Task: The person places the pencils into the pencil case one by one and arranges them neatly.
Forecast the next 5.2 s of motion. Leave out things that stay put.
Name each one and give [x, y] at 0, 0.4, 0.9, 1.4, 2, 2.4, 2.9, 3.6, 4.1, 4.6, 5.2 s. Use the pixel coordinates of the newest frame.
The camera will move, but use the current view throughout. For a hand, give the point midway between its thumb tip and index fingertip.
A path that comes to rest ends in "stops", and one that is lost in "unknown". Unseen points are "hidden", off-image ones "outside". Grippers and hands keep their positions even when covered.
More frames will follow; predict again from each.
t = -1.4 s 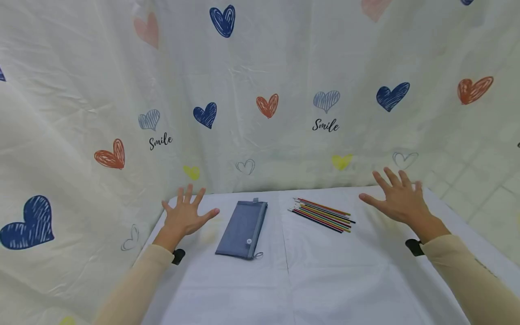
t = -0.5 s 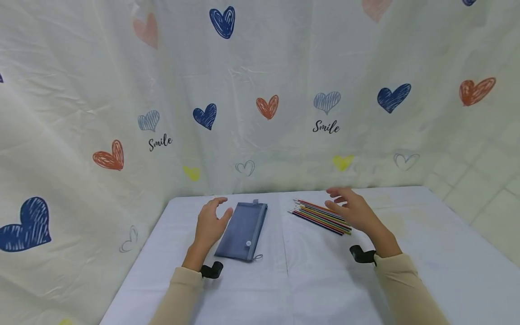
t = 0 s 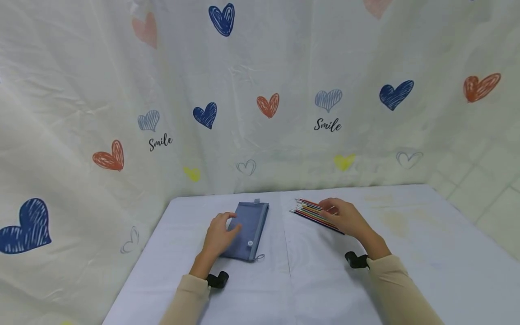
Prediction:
dark blue pencil: [319, 222] [319, 222] [319, 222] [317, 223] [316, 228] [316, 230] [315, 231] [306, 231] [296, 232] [283, 229] [273, 229]
left hand: [246, 221] [255, 228] [258, 231] [260, 235] [260, 235] [260, 235] [259, 234] [260, 232] [261, 230] stops
right hand: [327, 210] [325, 215] [323, 223] [321, 227] [323, 231] [322, 232] [320, 232] [313, 229] [303, 229] [290, 227] [279, 226]

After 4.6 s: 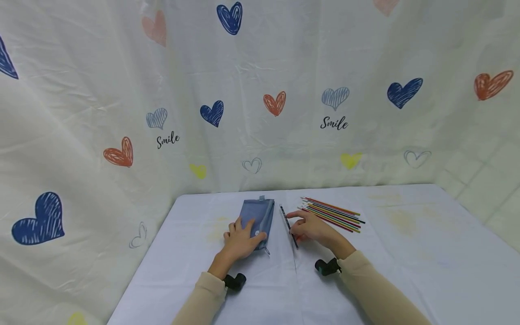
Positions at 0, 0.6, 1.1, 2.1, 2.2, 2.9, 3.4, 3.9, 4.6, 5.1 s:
dark blue pencil: [289, 227] [279, 226] [272, 227] hidden hidden hidden hidden hidden hidden hidden
right hand: [296, 225] [285, 224] [278, 221] [271, 222] [271, 223] [285, 215] [315, 213] [326, 213] [334, 213] [337, 217]

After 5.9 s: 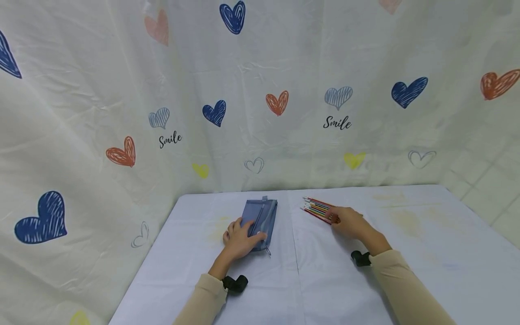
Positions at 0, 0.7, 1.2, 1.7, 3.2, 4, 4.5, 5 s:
red pencil: [327, 222] [327, 226] [326, 225] [323, 224] [286, 230] [276, 228] [270, 227] [261, 221]
right hand: [336, 224] [334, 228] [332, 226] [329, 222] [292, 228] [280, 223] [276, 221] [273, 223]

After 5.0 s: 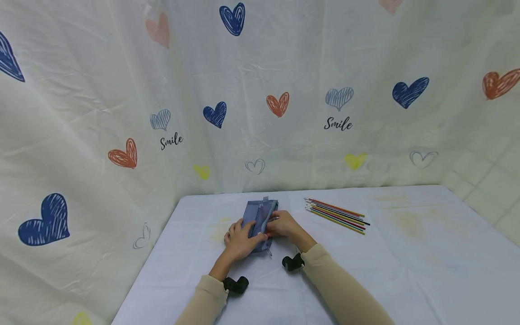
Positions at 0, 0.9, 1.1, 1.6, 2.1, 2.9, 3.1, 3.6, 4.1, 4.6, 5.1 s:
yellow pencil: [336, 222] [336, 222] [336, 222] [336, 222] [336, 222] [334, 225] [334, 226] [333, 227] [334, 223] [329, 219] [323, 218]
right hand: [274, 223] [307, 211] [322, 211] [339, 215] [344, 221] [343, 226] [343, 227] [341, 227] [340, 223] [336, 220] [331, 219]

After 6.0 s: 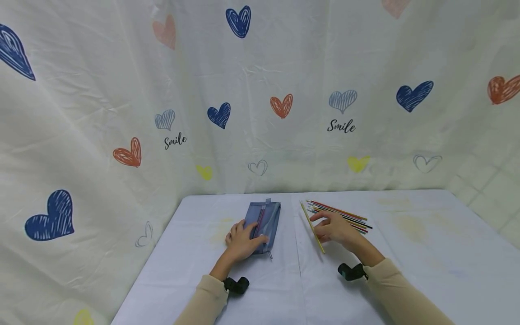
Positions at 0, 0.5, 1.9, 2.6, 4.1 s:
yellow pencil: [313, 228] [305, 232] [281, 234] [274, 234] [261, 224]
right hand: [319, 228] [312, 232] [287, 230] [280, 227] [299, 225]

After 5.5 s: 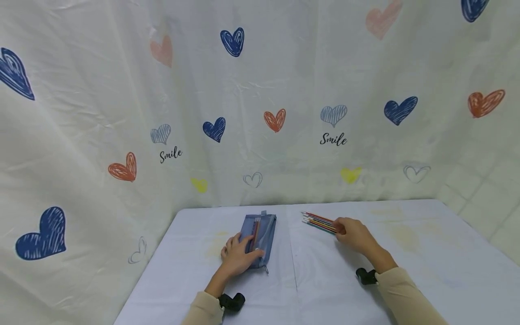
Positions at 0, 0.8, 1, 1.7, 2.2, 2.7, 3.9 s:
teal pencil: [331, 232] [331, 236] [331, 238] [329, 243] [329, 238] [326, 236] [313, 237]
right hand: [343, 233] [342, 239] [340, 241] [339, 247] [338, 242] [332, 238] [319, 236]

